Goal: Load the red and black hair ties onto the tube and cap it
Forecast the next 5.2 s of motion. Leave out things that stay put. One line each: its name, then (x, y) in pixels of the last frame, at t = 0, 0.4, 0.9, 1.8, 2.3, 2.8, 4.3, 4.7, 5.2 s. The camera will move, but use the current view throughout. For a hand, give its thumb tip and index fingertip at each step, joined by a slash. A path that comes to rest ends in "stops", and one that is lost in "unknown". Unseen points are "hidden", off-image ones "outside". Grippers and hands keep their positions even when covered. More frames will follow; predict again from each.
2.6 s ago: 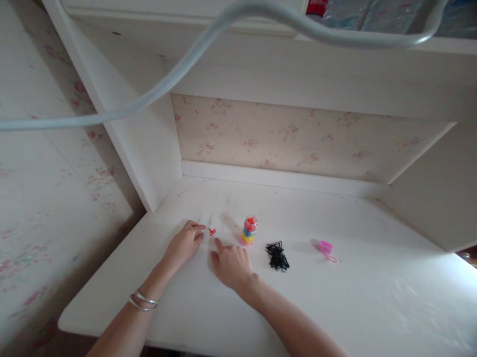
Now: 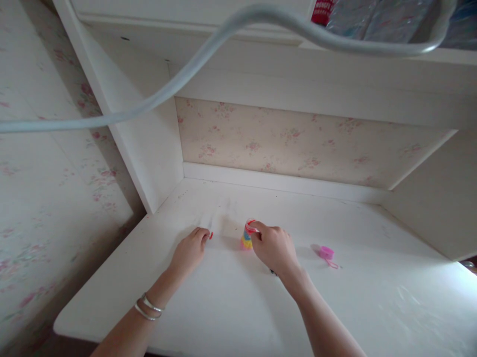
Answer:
left hand: (205, 235)/(209, 236) (206, 236)/(212, 236) (206, 236)/(211, 236) (247, 222)/(250, 222) (251, 219)/(253, 217) (236, 224)/(252, 218) (239, 226)/(254, 224) (232, 221)/(246, 217) (199, 221)/(203, 219)
right hand: (258, 233)/(251, 228) (266, 231)/(255, 223) (260, 233)/(251, 225) (239, 289)/(236, 298) (237, 291)/(240, 301) (236, 290)/(238, 300) (236, 289)/(237, 299) (236, 290)/(238, 299) (224, 263)/(217, 251)

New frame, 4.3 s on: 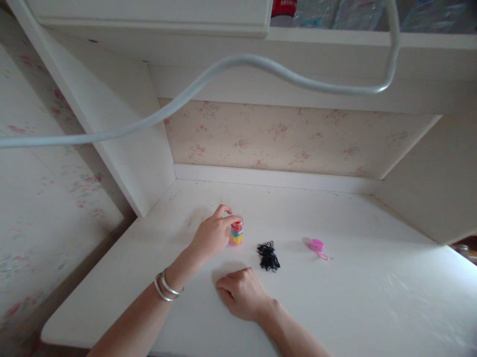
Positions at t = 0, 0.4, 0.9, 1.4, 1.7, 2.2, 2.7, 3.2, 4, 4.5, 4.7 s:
red hair tie: (201, 235) (201, 235) (201, 235) (197, 234) (205, 232) (220, 227) (239, 221) (238, 215) hidden hidden hidden
left hand: (225, 224)/(240, 222) (218, 220)/(232, 215) (187, 223)/(192, 220) (191, 227)/(195, 223) (192, 228)/(196, 224) (192, 227)/(196, 224) (194, 230)/(199, 227) (193, 232)/(199, 229) (198, 227)/(202, 225) (265, 268)/(263, 265) (260, 263)/(260, 265)
right hand: (224, 288)/(226, 297) (225, 289)/(227, 297) (213, 262)/(207, 251) (204, 240)/(203, 240) (204, 239)/(203, 239) (206, 246)/(203, 246) (245, 220)/(242, 221) (244, 218)/(239, 216) (282, 237)/(278, 235) (275, 245)/(268, 244) (274, 246)/(267, 245)

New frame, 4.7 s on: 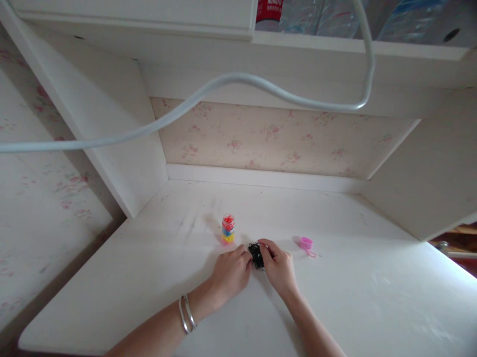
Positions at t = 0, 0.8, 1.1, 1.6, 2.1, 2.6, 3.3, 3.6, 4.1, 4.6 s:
clear tube of colorful hair ties: (228, 230) (228, 230) (228, 230) (228, 230) (228, 230) (229, 230) (234, 232) (236, 235) (232, 232) (230, 234)
black hair tie: hidden (247, 241) (232, 221) (231, 219) hidden hidden hidden hidden hidden hidden
black hair tie: hidden hidden hidden hidden hidden hidden hidden (250, 246) (242, 220) (230, 223)
left hand: (250, 261)/(251, 263) (243, 246)/(246, 243) (227, 229)/(230, 223) (226, 221)/(229, 217) (219, 220)/(223, 218) (224, 229)/(221, 213) (234, 239)/(234, 224) (237, 243)/(237, 226) (233, 239)/(234, 224) (231, 239)/(233, 225)
right hand: (264, 245)/(257, 243) (260, 246)/(255, 244) (260, 246)/(255, 245) (259, 248)/(253, 246) (256, 260)/(249, 258) (254, 259)/(249, 262) (251, 258)/(247, 261) (255, 251)/(250, 250) (245, 227)/(241, 225) (233, 228)/(229, 230)

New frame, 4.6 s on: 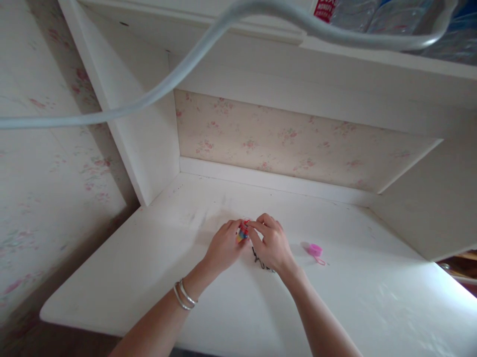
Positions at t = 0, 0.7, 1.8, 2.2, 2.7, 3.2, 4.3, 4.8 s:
black hair tie: hidden hidden (255, 250) (257, 252) (254, 227) (250, 219) hidden hidden
left hand: (246, 237)/(248, 224) (250, 244)/(245, 218) (257, 261)/(256, 263) (256, 255)/(256, 260) (249, 235)/(252, 230) (246, 222)/(248, 220) (242, 240)/(242, 244) (242, 237)/(244, 237)
right hand: (251, 227)/(245, 228) (275, 237)/(268, 235) (268, 265)/(263, 266) (266, 266)/(263, 268) (268, 262)/(265, 268) (265, 259)/(260, 263) (253, 219)/(248, 220) (252, 225)/(247, 229)

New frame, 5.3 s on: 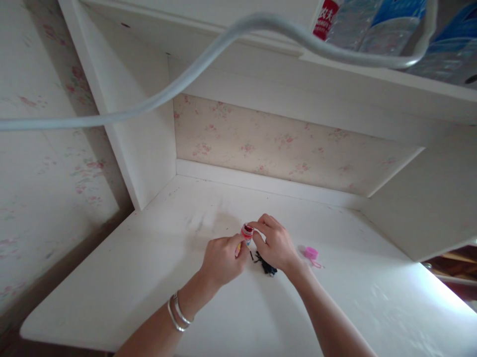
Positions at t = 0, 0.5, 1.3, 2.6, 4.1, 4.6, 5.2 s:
black hair tie: hidden hidden hidden (261, 250) (251, 229) hidden hidden
black hair tie: hidden hidden hidden hidden hidden (270, 252) (248, 226)
left hand: (243, 243)/(246, 242) (244, 244)/(245, 246) (255, 260)/(255, 263) (258, 257)/(258, 257) (248, 241)/(251, 235) (252, 266)/(254, 268) (245, 267)/(250, 268)
right hand: (256, 231)/(246, 228) (253, 236)/(245, 233) (282, 245)/(275, 244) (270, 264)/(269, 267) (267, 281)/(260, 283) (274, 256)/(267, 258) (252, 223)/(247, 225)

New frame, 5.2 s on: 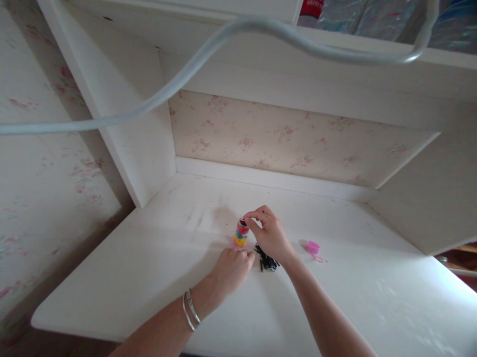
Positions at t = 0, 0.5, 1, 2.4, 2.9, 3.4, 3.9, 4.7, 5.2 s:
black hair tie: hidden hidden hidden hidden (270, 229) (245, 218) (244, 220) hidden hidden
left hand: (243, 261)/(248, 262) (253, 260)/(254, 262) (239, 222)/(241, 219) (243, 231)/(246, 232) (265, 267)/(267, 269) (264, 267)/(261, 267) (261, 264)/(260, 266) (263, 260)/(261, 263) (262, 259)/(261, 262)
right hand: (247, 217)/(243, 220) (264, 221)/(260, 220) (276, 238)/(271, 236) (262, 263)/(260, 269) (274, 231)/(269, 229) (249, 216)/(244, 216) (249, 216)/(245, 216) (276, 234)/(271, 236) (276, 235)/(271, 238)

